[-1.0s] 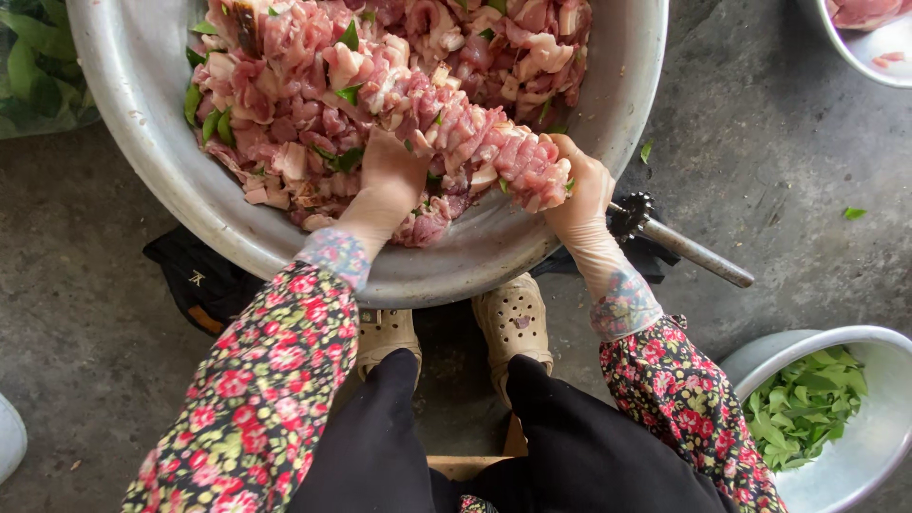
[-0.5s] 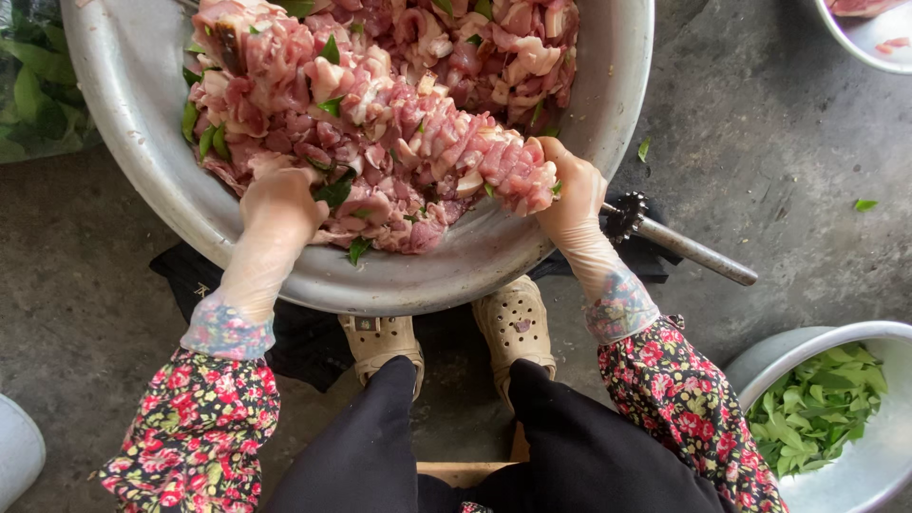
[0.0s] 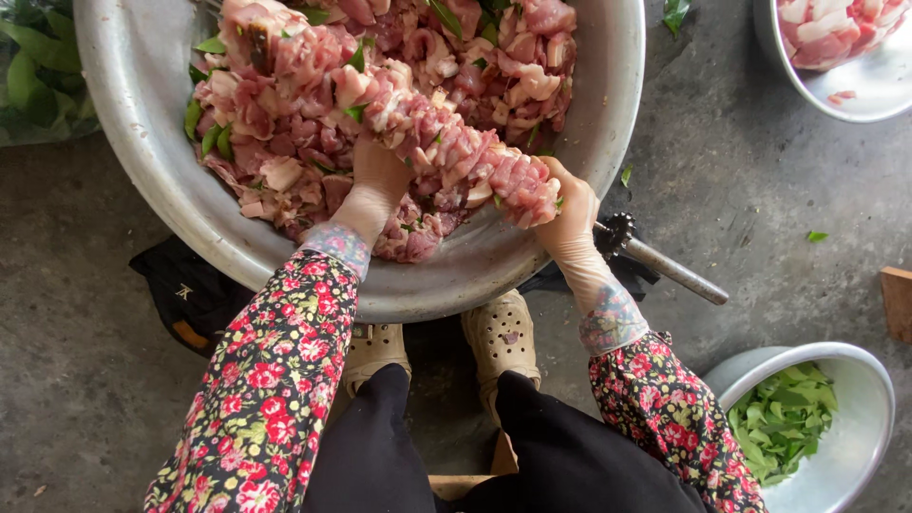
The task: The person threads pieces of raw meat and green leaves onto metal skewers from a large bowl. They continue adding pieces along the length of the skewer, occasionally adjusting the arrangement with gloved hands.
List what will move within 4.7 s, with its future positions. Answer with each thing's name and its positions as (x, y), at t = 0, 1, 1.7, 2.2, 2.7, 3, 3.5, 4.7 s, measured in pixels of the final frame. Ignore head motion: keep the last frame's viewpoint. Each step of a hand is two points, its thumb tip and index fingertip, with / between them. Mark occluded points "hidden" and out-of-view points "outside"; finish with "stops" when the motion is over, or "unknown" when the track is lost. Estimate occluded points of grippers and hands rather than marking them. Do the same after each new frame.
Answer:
metal rotisserie skewer loaded with raw meat: (449, 150) (448, 139) (446, 140) (436, 130) (439, 130) (436, 134) (433, 136) (424, 126)
left hand: (413, 134)/(412, 111) (353, 180)/(326, 159) (224, 89)/(231, 95) (216, 18)/(214, 1) (243, 42)/(254, 12) (215, 60)/(209, 25) (231, 34)/(293, 21) (424, 203)/(408, 171)
right hand: (524, 187)/(534, 163) (526, 179)/(532, 160) (520, 186)/(534, 163) (519, 185)/(532, 160) (511, 189)/(526, 162) (508, 188)/(523, 158) (517, 186)/(521, 165) (522, 163)/(538, 156)

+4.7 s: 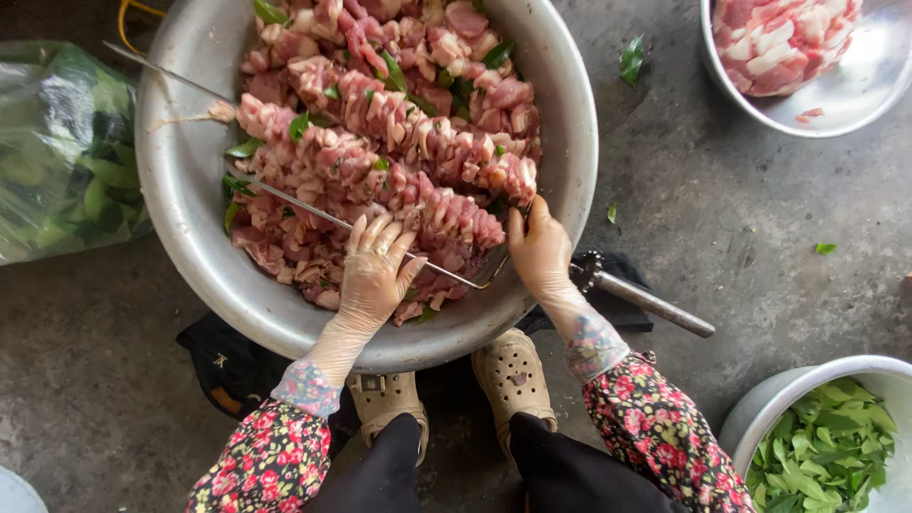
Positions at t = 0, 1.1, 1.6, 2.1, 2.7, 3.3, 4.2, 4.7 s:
metal rotisserie skewer loaded with raw meat: (420, 192) (424, 169) (428, 168) (429, 168) (426, 168) (421, 163) (425, 158) (424, 170)
left hand: (425, 259)/(409, 232) (427, 49)/(415, 55) (453, 129)/(429, 132) (465, 146)/(455, 159) (456, 148)/(443, 143) (436, 147)/(430, 146) (391, 228)/(391, 222) (376, 245)/(372, 220)
right hand: (514, 212)/(528, 205) (440, 81)/(457, 85) (457, 164)/(466, 153) (456, 180)/(463, 168) (460, 175)/(471, 173) (452, 165)/(470, 153) (526, 211)/(514, 177) (505, 214)/(511, 215)

